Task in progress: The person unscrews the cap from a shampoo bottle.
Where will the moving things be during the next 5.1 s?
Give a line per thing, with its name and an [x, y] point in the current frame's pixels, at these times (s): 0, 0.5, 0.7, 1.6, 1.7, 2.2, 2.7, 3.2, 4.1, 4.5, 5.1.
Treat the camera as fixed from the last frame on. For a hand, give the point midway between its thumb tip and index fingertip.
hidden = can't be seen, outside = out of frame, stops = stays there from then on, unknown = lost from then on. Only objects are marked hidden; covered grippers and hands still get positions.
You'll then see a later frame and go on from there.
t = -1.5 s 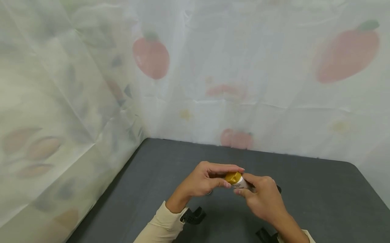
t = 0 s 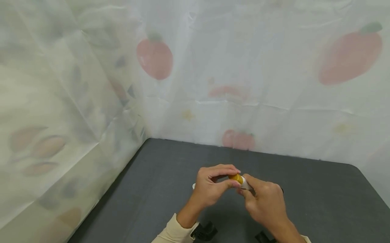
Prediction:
yellow bottle cap: [236, 178] [237, 177] [237, 178] [239, 179] [234, 181] [233, 184] [235, 184] [237, 184] [235, 184] [232, 187] [234, 188]
left hand: [235, 180] [236, 179] [236, 179] [237, 180] [236, 183] [232, 186] [232, 187] [234, 187] [234, 184] [230, 188] [232, 189]

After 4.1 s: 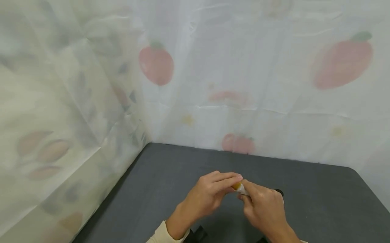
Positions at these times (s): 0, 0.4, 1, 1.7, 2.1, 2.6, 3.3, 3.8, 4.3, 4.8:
left hand: [235, 186] [231, 190] [233, 191] [234, 190] [237, 192] [233, 192] [236, 193] [235, 193] [238, 194] [235, 193]

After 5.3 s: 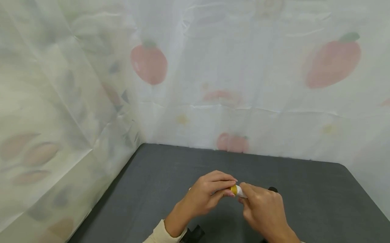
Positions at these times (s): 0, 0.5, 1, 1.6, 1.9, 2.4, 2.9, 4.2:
yellow bottle cap: [233, 190] [230, 179] [226, 177] [229, 176] [229, 176] [226, 177] [228, 176] [227, 180]
white oval shampoo bottle: [242, 192] [239, 182] stops
left hand: [232, 190] [229, 180] [226, 179] [227, 179] [227, 176] [226, 181] [226, 178] [226, 184]
right hand: [236, 196] [234, 186] [233, 183] [235, 187] stops

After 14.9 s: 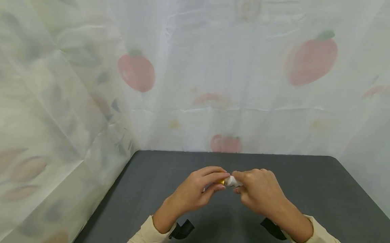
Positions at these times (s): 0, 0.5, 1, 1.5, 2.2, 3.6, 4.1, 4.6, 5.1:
yellow bottle cap: [222, 182] [221, 181] [218, 178] [217, 183] [217, 186] [214, 193] [214, 194] stops
white oval shampoo bottle: [235, 182] [236, 181] [236, 181] [236, 182] [234, 182] [232, 187] [230, 188] stops
left hand: [224, 185] [222, 185] [219, 183] [217, 183] [218, 188] [212, 195] [213, 196] stops
right hand: [231, 189] [231, 189] [228, 187] [226, 185] [225, 183] [223, 187] stops

